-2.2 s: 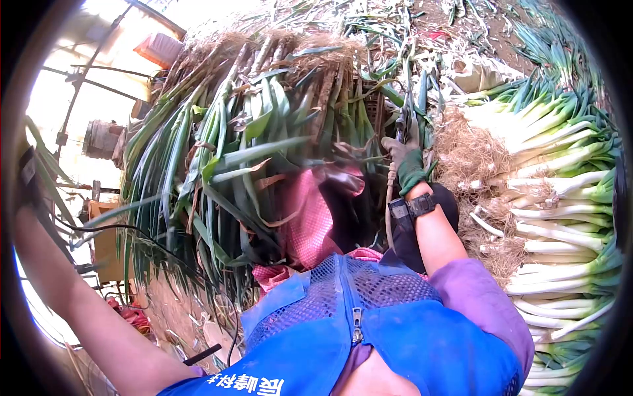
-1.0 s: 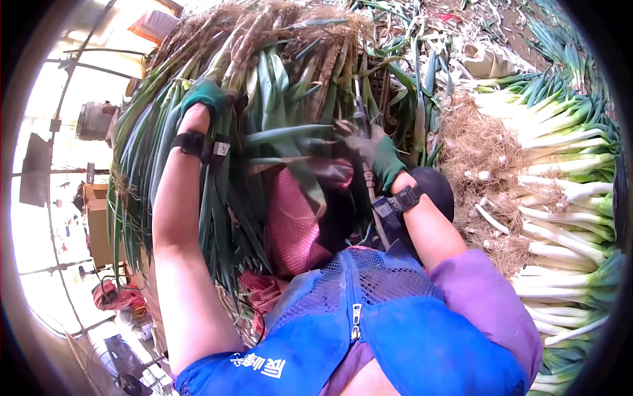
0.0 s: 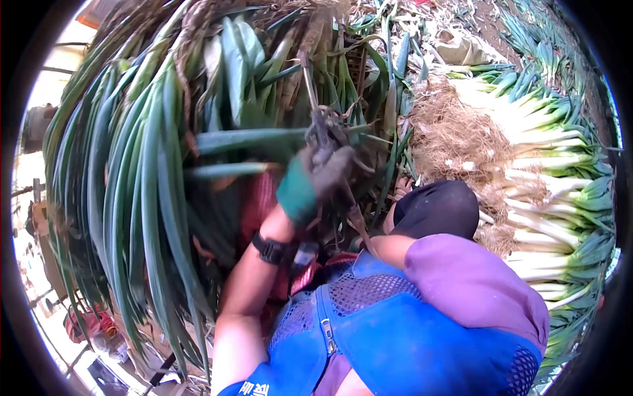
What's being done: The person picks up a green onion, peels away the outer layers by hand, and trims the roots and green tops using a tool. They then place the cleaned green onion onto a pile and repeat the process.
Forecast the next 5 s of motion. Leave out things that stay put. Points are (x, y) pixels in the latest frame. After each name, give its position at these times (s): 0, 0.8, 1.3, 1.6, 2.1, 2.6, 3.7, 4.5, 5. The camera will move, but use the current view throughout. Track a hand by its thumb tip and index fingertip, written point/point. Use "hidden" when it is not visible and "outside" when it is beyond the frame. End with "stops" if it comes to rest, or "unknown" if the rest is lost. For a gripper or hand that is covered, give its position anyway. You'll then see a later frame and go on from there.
air gun with metal nozzle and hose: (321, 129) (295, 120) (318, 132) (356, 175) (351, 183) (371, 151) (378, 199) (380, 112) (368, 170)
pair of green onions: hidden hidden hidden (158, 113) (156, 117) (309, 157) (324, 154) (328, 155) (322, 155)
left hand: (349, 156)/(346, 150) (308, 138)/(300, 128) (340, 133)/(334, 137) (370, 226)/(361, 209) (179, 123)/(153, 113) (331, 187)/(301, 167) (336, 160)/(330, 159) (337, 166)/(327, 158) (309, 166)/(297, 152)
right hand: (364, 212)/(366, 212) (335, 196)/(337, 196) (358, 161)/(351, 155) (342, 187)/(345, 168) (364, 215)/(371, 184) (363, 173)/(362, 169) (384, 234)/(384, 216) (368, 134)/(373, 136) (364, 191)/(361, 188)

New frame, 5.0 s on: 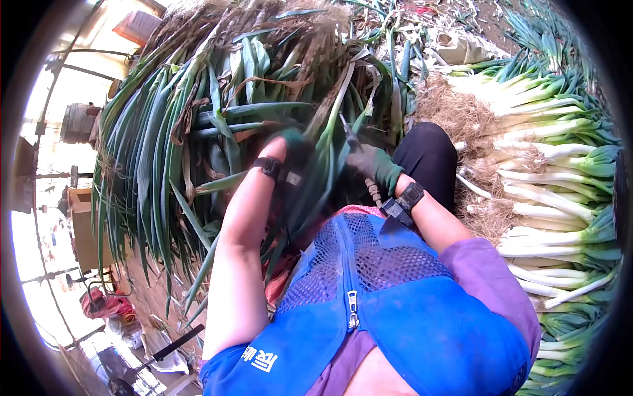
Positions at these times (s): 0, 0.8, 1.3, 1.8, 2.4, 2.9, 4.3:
air gun with metal nozzle and hose: (353, 142) (344, 125) (367, 136) (353, 154) (349, 163) (359, 109) (344, 116)
left hand: (307, 142)/(301, 134) (329, 139)/(328, 135) (336, 138)/(328, 138) (324, 136)/(327, 129) (316, 134)/(315, 131) (324, 144)/(315, 140) (306, 135)/(314, 138)
right hand: (348, 157)/(350, 159) (340, 145)/(340, 143) (359, 159)/(364, 161) (357, 177)/(364, 174) (356, 193)/(362, 181) (352, 130)/(361, 135) (347, 135)/(348, 139)

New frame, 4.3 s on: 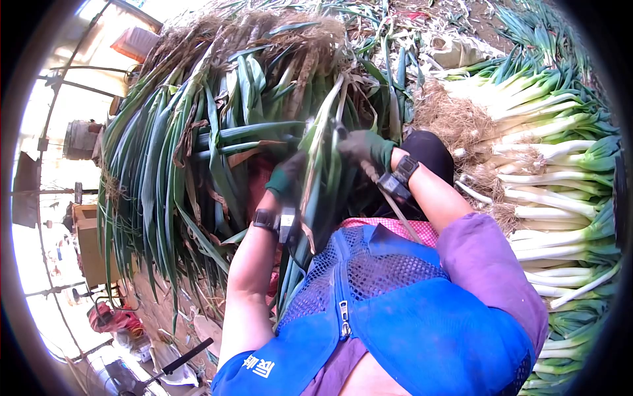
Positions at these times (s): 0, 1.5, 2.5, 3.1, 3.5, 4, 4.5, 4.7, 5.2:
air gun with metal nozzle and hose: (341, 132) (368, 138) (347, 171) (349, 158) (345, 160) (348, 178) stops
pair of green onions: (316, 144) (333, 162) stops
green onion: (188, 99) (187, 109) (318, 131) (323, 131) (319, 133) (321, 136) (319, 139) (320, 138) (314, 133)
left hand: (304, 152)/(312, 155) (198, 115)/(186, 116) (310, 140)/(304, 142) (316, 140)/(304, 139) (326, 157)/(311, 142) (307, 136)/(300, 137) (322, 161)/(308, 149) (324, 158)/(310, 148) (316, 145)/(315, 136)
right hand: (345, 150)/(347, 154) (357, 148)/(358, 154) (353, 197)/(357, 191) (351, 183)/(359, 182) (344, 180)/(350, 184) (354, 212)/(357, 199) (356, 207)/(356, 200) (357, 213)/(354, 200) (358, 214)/(364, 197)

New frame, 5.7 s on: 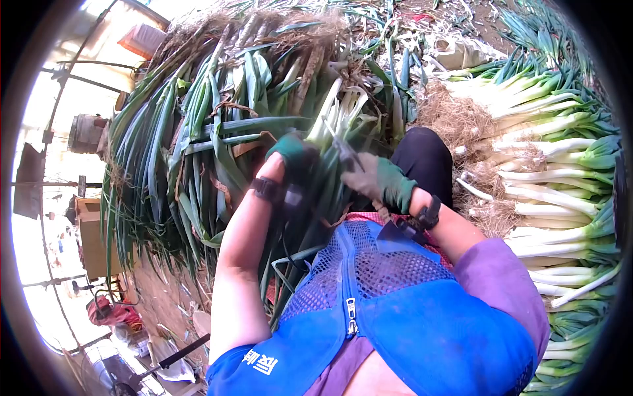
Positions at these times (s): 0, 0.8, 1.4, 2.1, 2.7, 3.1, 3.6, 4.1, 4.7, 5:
air gun with metal nozzle and hose: (344, 151) (355, 104) (360, 135) (350, 135) (348, 140) (353, 149) (350, 162) (347, 173) (347, 168) (344, 122)
green onion: (315, 134) (325, 155) stops
green onion: hidden (207, 76) (207, 76) (208, 76) (288, 109) (305, 129) (311, 135) (318, 139) (321, 141) (324, 145)
left hand: (315, 149)/(311, 149) (327, 172)/(314, 167) (262, 143)/(263, 136) (218, 73)/(198, 69) (285, 125)/(272, 114) (315, 141)/(301, 136) (312, 154)/(303, 150) (316, 159)/(308, 156) (322, 156)/(313, 148) (325, 157)/(319, 153)
right hand: (348, 173)/(358, 167) (348, 116)/(359, 126) (355, 148)/(361, 157) (349, 154)/(358, 157) (346, 153)/(354, 158) (353, 170)/(360, 175) (353, 187)/(359, 183) (350, 194)/(355, 187) (351, 194)/(357, 184) (341, 139)/(348, 140)

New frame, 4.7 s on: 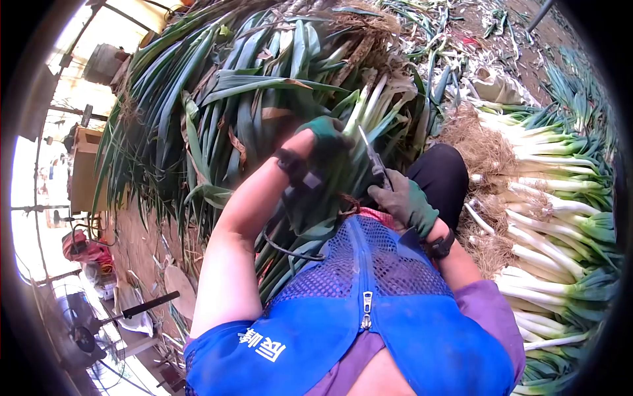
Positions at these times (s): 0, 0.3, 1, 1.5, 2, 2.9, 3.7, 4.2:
air gun with metal nozzle and hose: (376, 163) (381, 118) (384, 124) (382, 125) (376, 125) hidden hidden (377, 120)
torn green leaf strip: hidden hidden (266, 68) (223, 62) outside stops
broad green leaf piece: hidden hidden hidden hidden (199, 91) (160, 132) (333, 123) hidden
left hand: (350, 143)/(341, 133) (352, 146)/(345, 139) (225, 96)/(228, 91) (194, 100)/(192, 87) (191, 102)/(191, 94) (169, 142)/(175, 135) (290, 138)/(294, 127) (151, 80)/(120, 79)
right hand: (373, 190)/(378, 181) (373, 133)/(378, 135) (383, 112)/(387, 112) (374, 108)/(375, 108) (367, 99)/(367, 95) (216, 105)/(222, 103) (356, 114)/(350, 115) (380, 23)/(379, 17)

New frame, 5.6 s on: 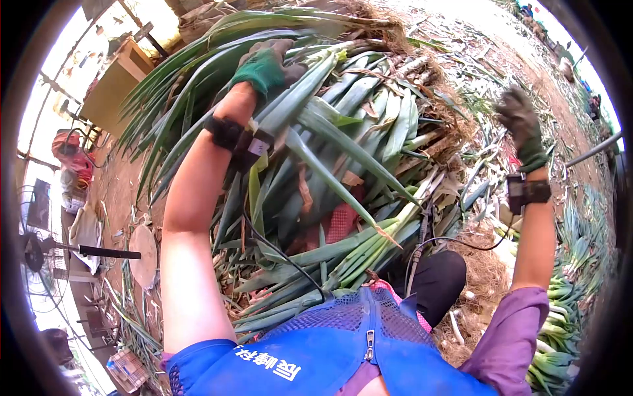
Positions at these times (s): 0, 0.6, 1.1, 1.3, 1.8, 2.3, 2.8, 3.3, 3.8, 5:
air gun with metal nozzle and hose: (426, 220) (425, 224) (423, 227) (425, 225) (431, 230) (402, 262) (421, 241) (435, 220) (431, 228) hidden
pair of green onions: (386, 243) hidden hidden hidden hidden hidden hidden hidden hidden (426, 218)
green onion: (396, 228) (396, 228) (396, 228) (396, 228) (396, 228) (396, 228) (396, 228) (396, 228) (396, 228) (425, 220)
green onion: (401, 219) (401, 219) (401, 219) (401, 219) (401, 219) (401, 219) (401, 219) (401, 219) (401, 219) (463, 250)
thick curved green onion: (321, 67) (316, 69) (329, 167) (357, 183) (404, 203) (397, 203) (403, 198) (391, 206) (388, 205) (423, 214)
left hand: (302, 68)/(288, 40) (307, 91)/(298, 74) (317, 194)/(310, 166) (344, 211)/(346, 183) (397, 216)/(386, 201) (395, 213)/(381, 208) (394, 199)/(375, 193) (387, 198)/(368, 195) (377, 196)/(368, 190) (428, 234)/(424, 223)
right hand: (504, 102)/(503, 89) (384, 203)/(380, 196) (404, 241)/(423, 222) (411, 237)/(436, 220) (413, 245)/(415, 244) (391, 297)/(408, 268) (408, 264)/(416, 246) (420, 235)/(423, 231) (422, 239)/(424, 237) (444, 226)/(438, 208)

